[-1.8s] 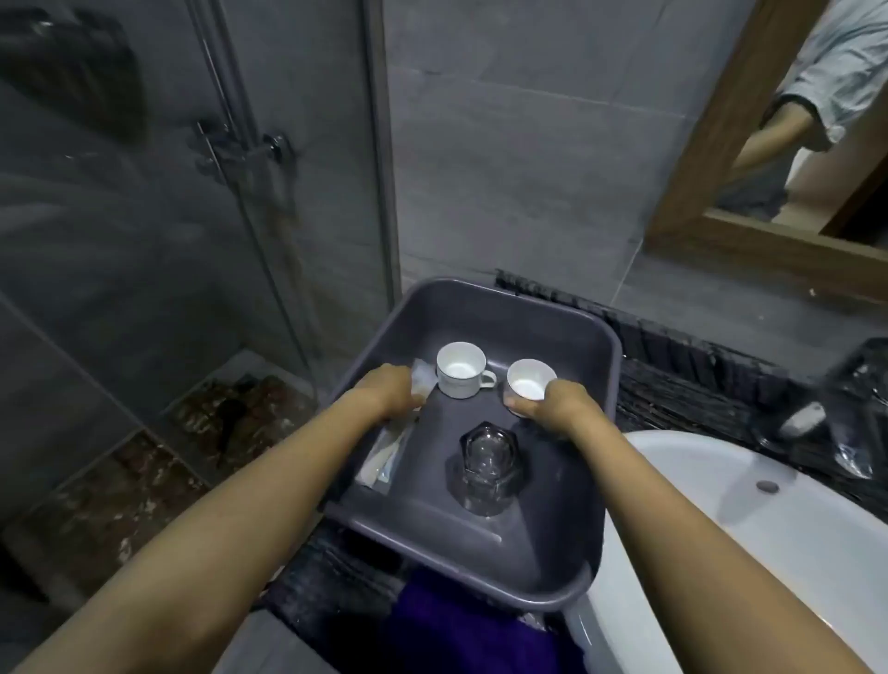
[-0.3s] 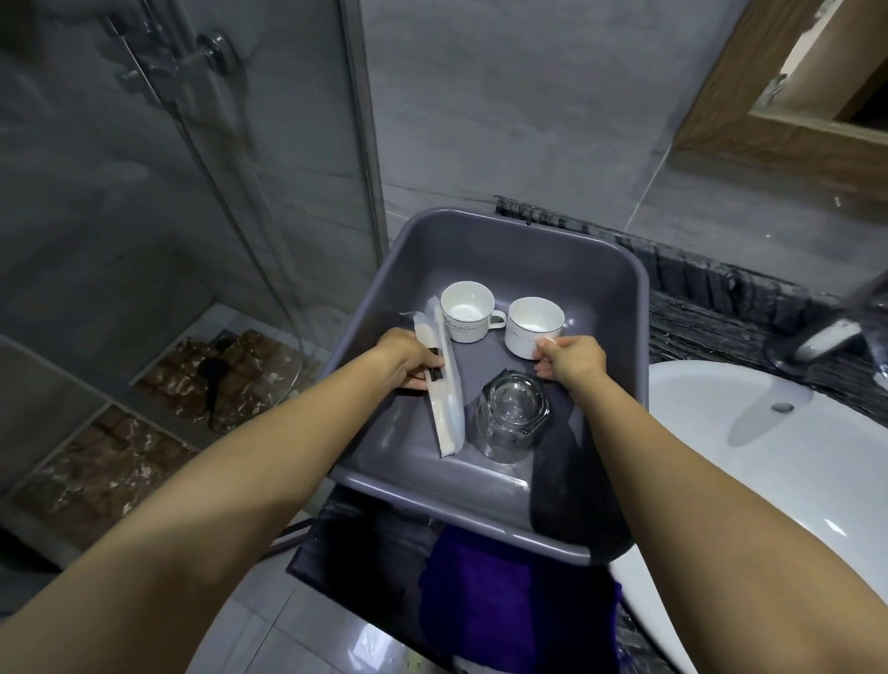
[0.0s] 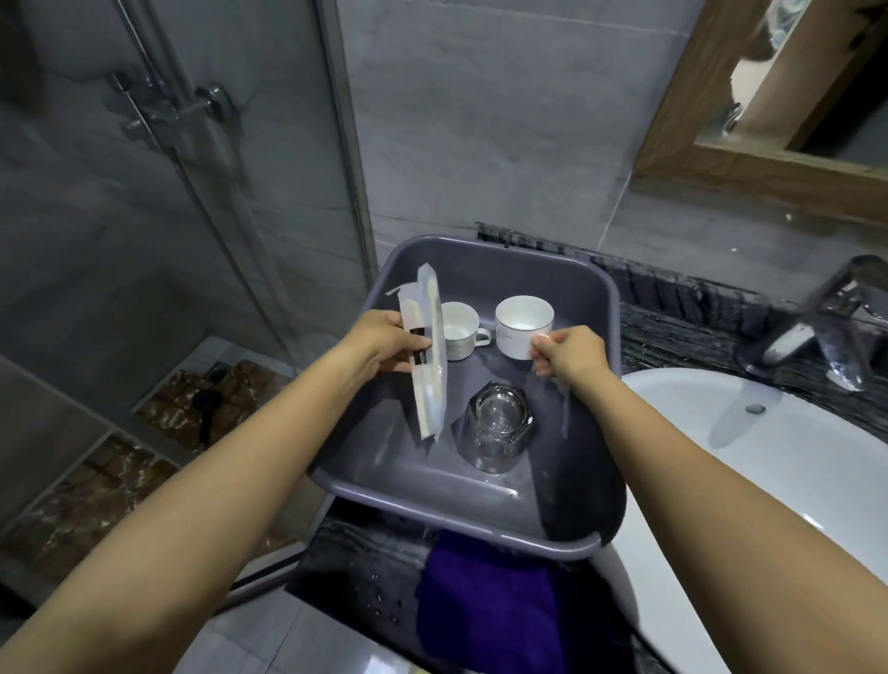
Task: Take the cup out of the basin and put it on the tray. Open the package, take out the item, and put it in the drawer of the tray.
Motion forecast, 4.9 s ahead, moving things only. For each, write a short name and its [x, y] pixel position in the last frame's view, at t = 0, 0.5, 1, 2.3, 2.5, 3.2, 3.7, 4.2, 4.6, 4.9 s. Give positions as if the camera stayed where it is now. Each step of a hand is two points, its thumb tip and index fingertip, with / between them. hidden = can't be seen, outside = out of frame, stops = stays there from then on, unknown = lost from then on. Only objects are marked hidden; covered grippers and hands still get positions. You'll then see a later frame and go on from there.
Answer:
white cup: [524, 327] [669, 246] outside outside outside outside outside stops
wrapped toothbrush packet: [436, 347] [525, 231] outside outside outside outside outside outside outside outside
wrapped comb packet: [419, 361] [503, 247] outside outside outside outside outside outside outside outside
left hand: [429, 346]/[429, 334] [517, 230]/[522, 212] outside outside outside outside outside outside outside outside
right hand: [536, 342]/[534, 358] [709, 267]/[693, 283] outside outside outside outside outside outside outside outside

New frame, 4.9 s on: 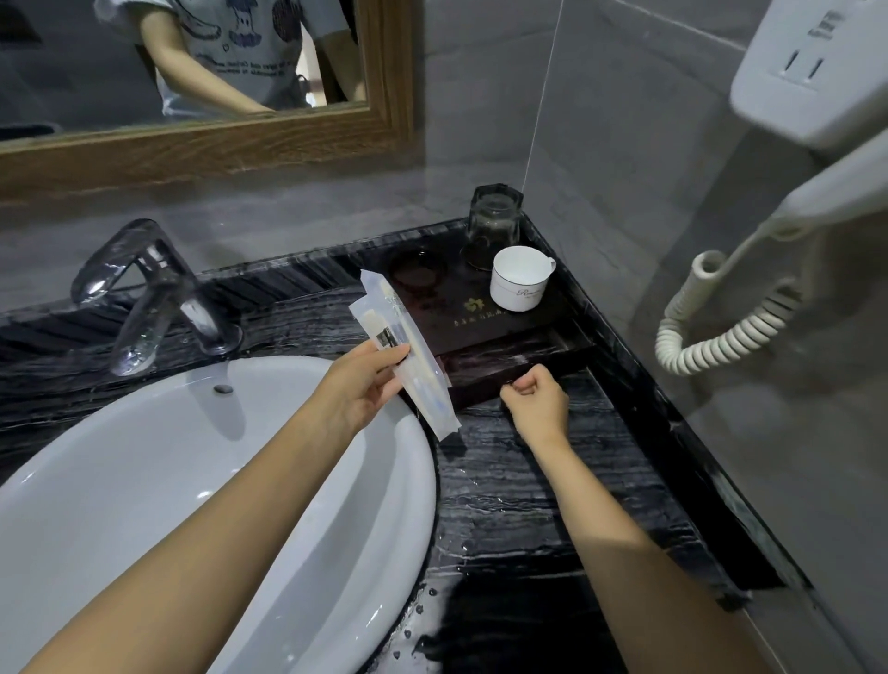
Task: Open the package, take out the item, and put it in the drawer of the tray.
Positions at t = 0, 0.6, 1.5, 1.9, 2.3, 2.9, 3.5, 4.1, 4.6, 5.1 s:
wrapped toothbrush packet: [415, 353] [459, 368] [487, 363] [477, 369] [486, 363] [572, 407] [549, 372] [544, 355] stops
wrapped comb packet: [397, 356] [461, 392] [438, 387] [440, 389] [461, 389] [443, 374] [429, 366] [481, 362] [580, 407] [529, 397]
dark wooden tray drawer: [511, 367] [527, 403] [527, 412] stops
left hand: [409, 351]/[409, 337] [456, 365]/[453, 353] [445, 352]/[448, 349] [463, 353]/[455, 349] [470, 352]/[460, 348] [440, 346]/[447, 338] [424, 346]/[428, 341] [452, 346]/[456, 342] [440, 331]/[428, 314] [445, 368]/[433, 326]
right hand: [508, 388]/[520, 393] [539, 441]/[556, 450] [496, 401]/[487, 385] [486, 395]/[481, 394] [510, 383]/[504, 381] [582, 408]/[591, 419] [575, 377]/[580, 376] [535, 355]/[543, 363] [553, 402]/[568, 405] [521, 391]/[528, 387]

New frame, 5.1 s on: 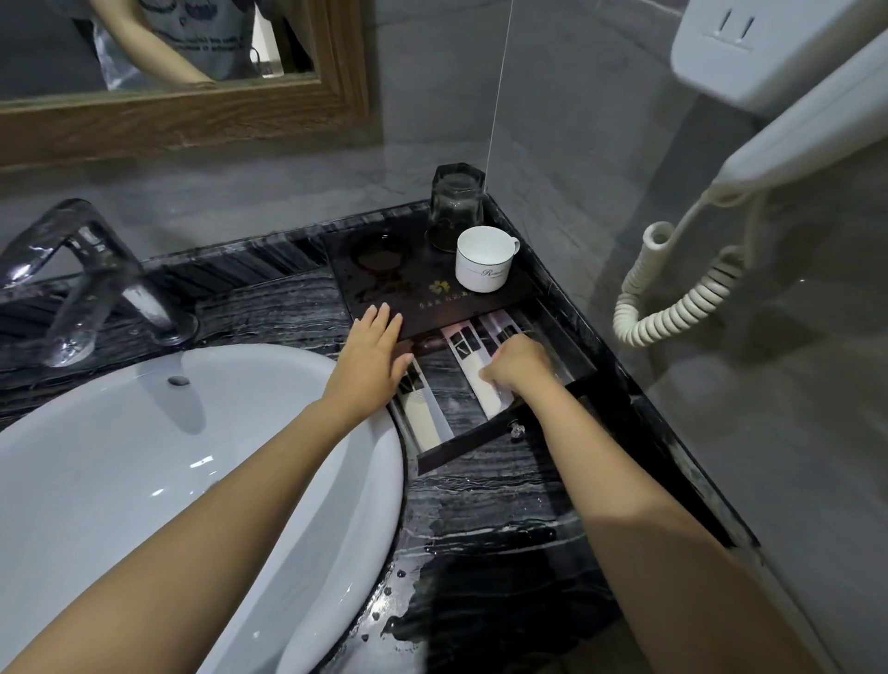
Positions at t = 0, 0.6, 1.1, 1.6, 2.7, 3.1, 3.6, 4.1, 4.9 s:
wrapped toothbrush packet: [501, 331] [501, 331] [501, 331] [502, 339] [515, 355] [515, 355] [515, 355] hidden hidden
dark wooden tray drawer: [483, 389] [483, 389] [483, 389] [483, 389] [486, 393] [483, 381] [467, 349] [461, 334] [456, 339]
left hand: [409, 350]/[395, 308] [412, 354]/[395, 308] [415, 358]/[396, 308] [415, 358]/[396, 307] [412, 357]/[388, 313] [413, 353]/[391, 315] [415, 355]/[388, 315] [417, 359]/[388, 314] [305, 396]/[304, 365]
right hand: [486, 371]/[493, 367] [491, 394]/[495, 385] [489, 398]/[490, 386] [522, 365]/[518, 336] [517, 425]/[527, 416] [498, 411]/[506, 405] [475, 363]/[482, 360] [458, 342]/[467, 338] [358, 408]/[387, 367]

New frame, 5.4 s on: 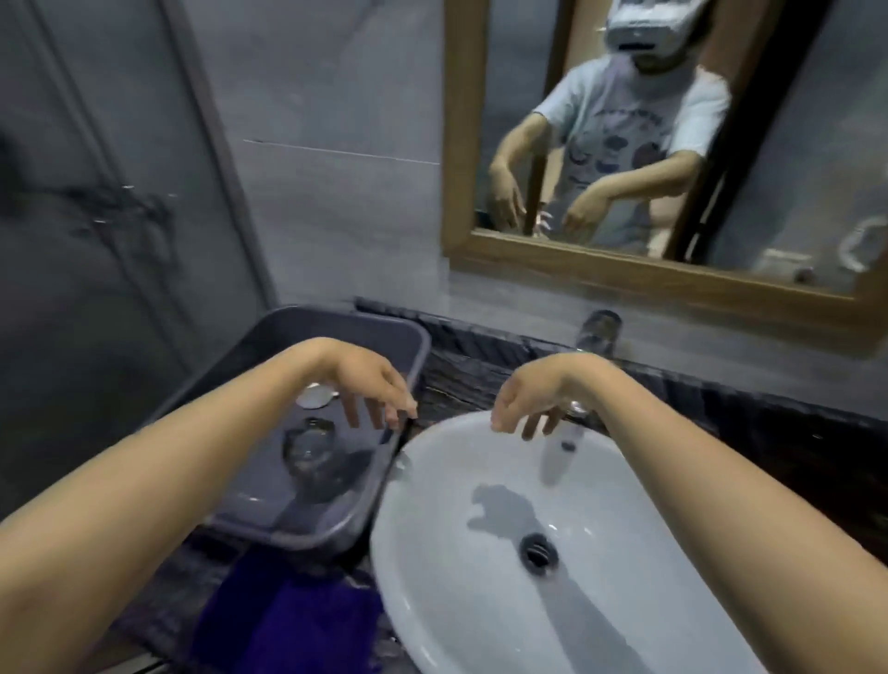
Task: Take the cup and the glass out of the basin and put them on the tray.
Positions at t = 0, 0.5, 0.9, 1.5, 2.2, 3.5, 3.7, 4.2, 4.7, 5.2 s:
white cup: [315, 395] [315, 395] [316, 385] [319, 383] [341, 343] [703, 389] [698, 402] [709, 421] [733, 435] [781, 453]
clear faceted glass: [314, 456] [314, 456] [311, 463] [308, 462] [361, 370] [851, 423] [829, 426] [816, 411] stops
left hand: [413, 408]/[411, 419] [284, 421]/[276, 402] [305, 402]/[283, 370] [319, 397]/[299, 368] [342, 357]/[328, 324] [757, 413]/[709, 359] [748, 429]/[705, 373] [755, 447]/[717, 393] [782, 463]/[741, 409] [837, 485]/[786, 426]
right hand: [496, 427]/[497, 427] [324, 401]/[333, 400] [260, 455]/[302, 419] [284, 479]/[306, 432] [345, 380]/[364, 331] [847, 417]/[887, 373] [823, 423]/[864, 396] [798, 413]/[832, 387] [796, 413]/[835, 391] [855, 494]/[839, 478]

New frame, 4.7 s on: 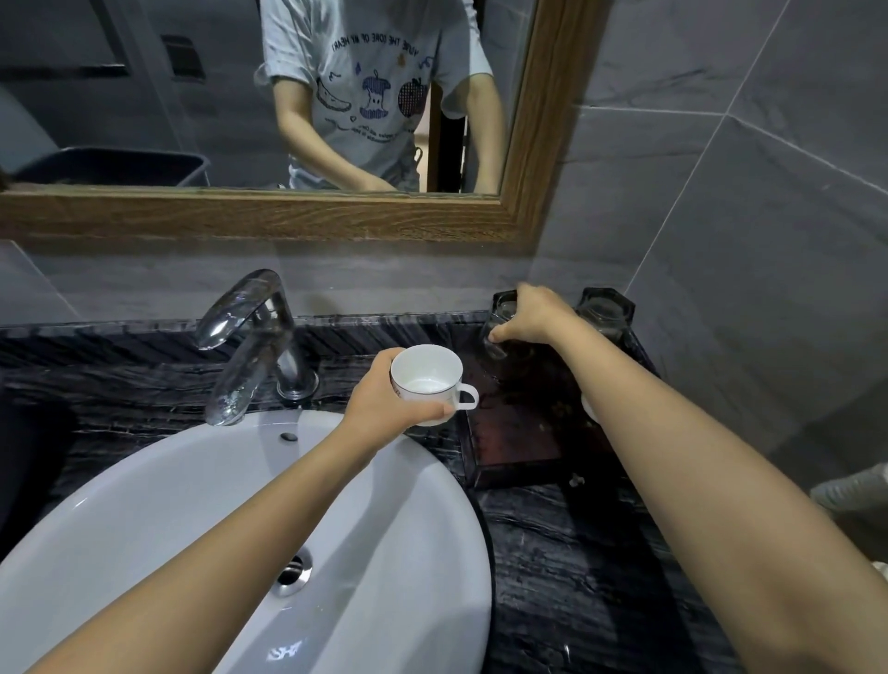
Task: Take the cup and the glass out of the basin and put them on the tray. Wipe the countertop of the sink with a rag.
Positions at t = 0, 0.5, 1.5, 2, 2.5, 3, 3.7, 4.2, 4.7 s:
white cup: [427, 382] [472, 386] [524, 397] stops
purple rag: outside outside outside outside outside outside outside outside [366, 672]
left hand: [455, 408]/[423, 355] [503, 413]/[466, 359] [549, 424]/[517, 372] [491, 438]/[463, 381] [228, 649]/[245, 595] outside outside outside outside
right hand: [488, 334]/[520, 299] [523, 412]/[514, 397] [575, 400]/[562, 392] [552, 441]/[566, 420] outside/[347, 593] outside outside outside outside

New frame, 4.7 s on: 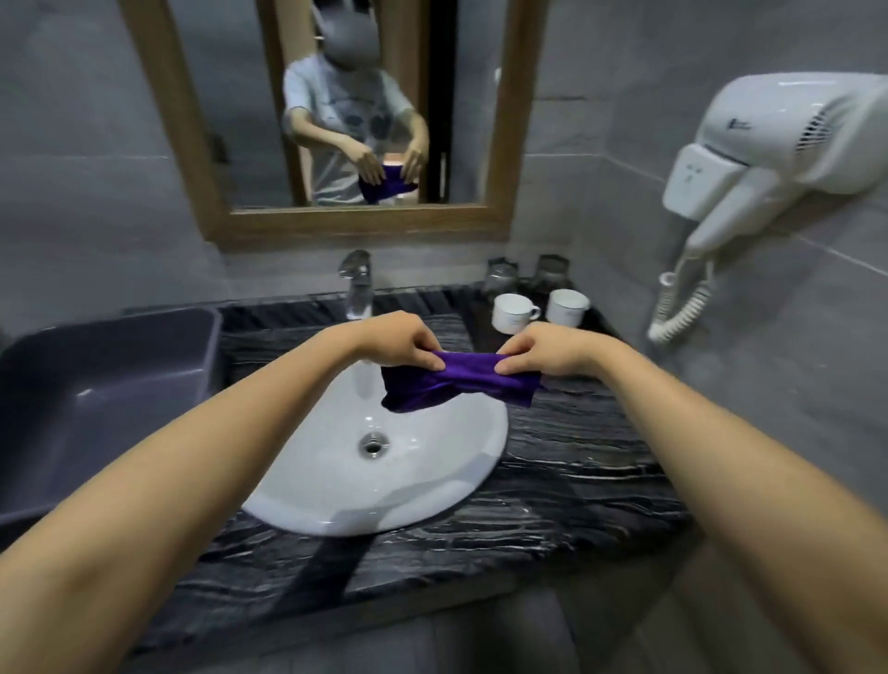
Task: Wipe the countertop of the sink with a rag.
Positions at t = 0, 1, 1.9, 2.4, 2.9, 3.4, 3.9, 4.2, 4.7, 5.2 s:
purple rag: [461, 379] [629, 445] [608, 413] [554, 413] [538, 413] [552, 430] [567, 451] [576, 464] [584, 495] [564, 498]
left hand: [444, 366]/[442, 367] [607, 431]/[621, 422] [518, 399]/[496, 377] [517, 396]/[496, 377] [517, 403]/[496, 382] [508, 453]/[492, 423] [506, 466]/[488, 436] [506, 468]/[490, 435] [486, 482]/[479, 447] [483, 481]/[478, 447]
right hand: [494, 370]/[494, 379] [654, 461]/[661, 461] [581, 385]/[585, 366] [533, 387]/[523, 369] [523, 388]/[510, 377] [537, 408]/[521, 400] [550, 431]/[531, 421] [557, 440]/[540, 426] [562, 454]/[553, 436] [573, 450]/[568, 440]

